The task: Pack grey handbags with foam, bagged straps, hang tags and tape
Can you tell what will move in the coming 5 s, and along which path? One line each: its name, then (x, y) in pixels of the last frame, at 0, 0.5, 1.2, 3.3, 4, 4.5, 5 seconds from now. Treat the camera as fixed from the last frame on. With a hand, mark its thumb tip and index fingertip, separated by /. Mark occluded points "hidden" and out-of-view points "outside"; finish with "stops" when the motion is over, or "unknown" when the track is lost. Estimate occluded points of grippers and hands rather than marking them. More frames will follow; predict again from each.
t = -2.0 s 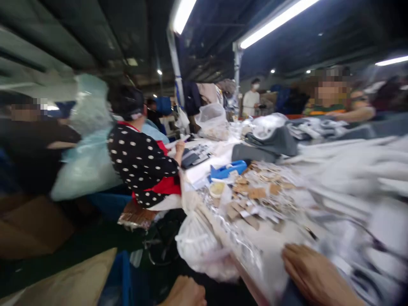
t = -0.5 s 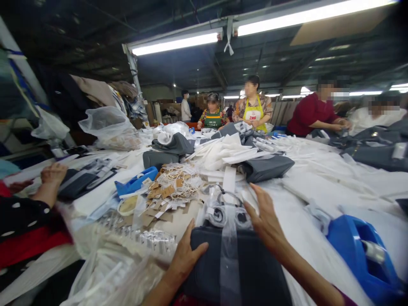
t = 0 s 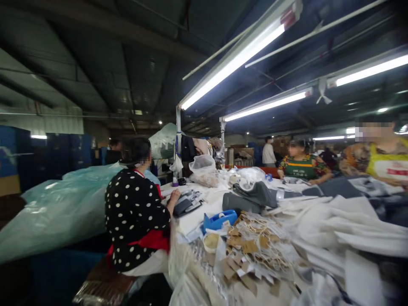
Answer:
brown hang tag with string: hidden hidden hidden (317, 219) (400, 289) outside outside

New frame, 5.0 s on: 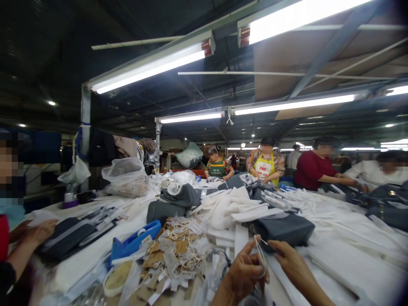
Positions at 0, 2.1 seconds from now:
brown hang tag with string: (263, 249) (255, 260)
left hand: (264, 278)/(260, 238) (243, 246)/(244, 241)
right hand: (272, 253)/(265, 246) (253, 259)/(259, 267)

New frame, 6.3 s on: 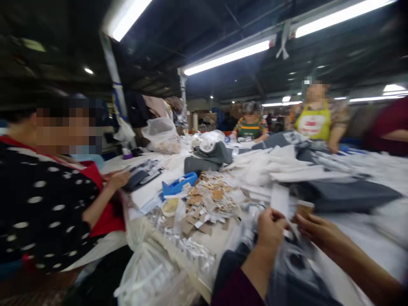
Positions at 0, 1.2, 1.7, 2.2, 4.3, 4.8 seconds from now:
brown hang tag with string: (303, 210) (288, 222) hidden hidden (300, 231) (300, 226)
left hand: (293, 224)/(286, 221) (279, 222)/(277, 212) unknown
right hand: (294, 215)/(292, 222) (290, 226)/(293, 230) unknown

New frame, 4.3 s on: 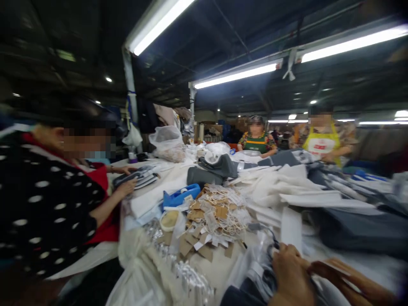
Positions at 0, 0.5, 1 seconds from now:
brown hang tag with string: (319, 269) (319, 263) (319, 256)

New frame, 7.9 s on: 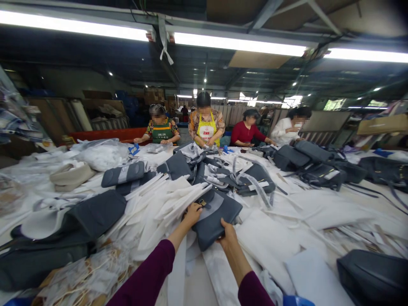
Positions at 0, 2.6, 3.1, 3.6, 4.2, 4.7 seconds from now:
grey handbag with wrapped handles: (215, 217) hidden outside outside outside hidden
white foam strip: (178, 272) (178, 272) (173, 272) (165, 237) hidden hidden
left hand: (203, 209)/(206, 207) (147, 301)/(148, 302) outside outside outside outside

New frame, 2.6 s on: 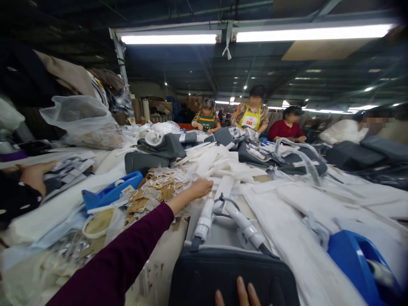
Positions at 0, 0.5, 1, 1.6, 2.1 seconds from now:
grey handbag with wrapped handles: hidden (232, 272) (232, 272) (236, 305) (227, 298)
white foam strip: (224, 189) (225, 187) (219, 168) hidden hidden
left hand: (210, 190)/(210, 192) (170, 173)/(170, 166) (175, 229)/(181, 218) (198, 284)/(185, 240) (194, 276)/(183, 253)

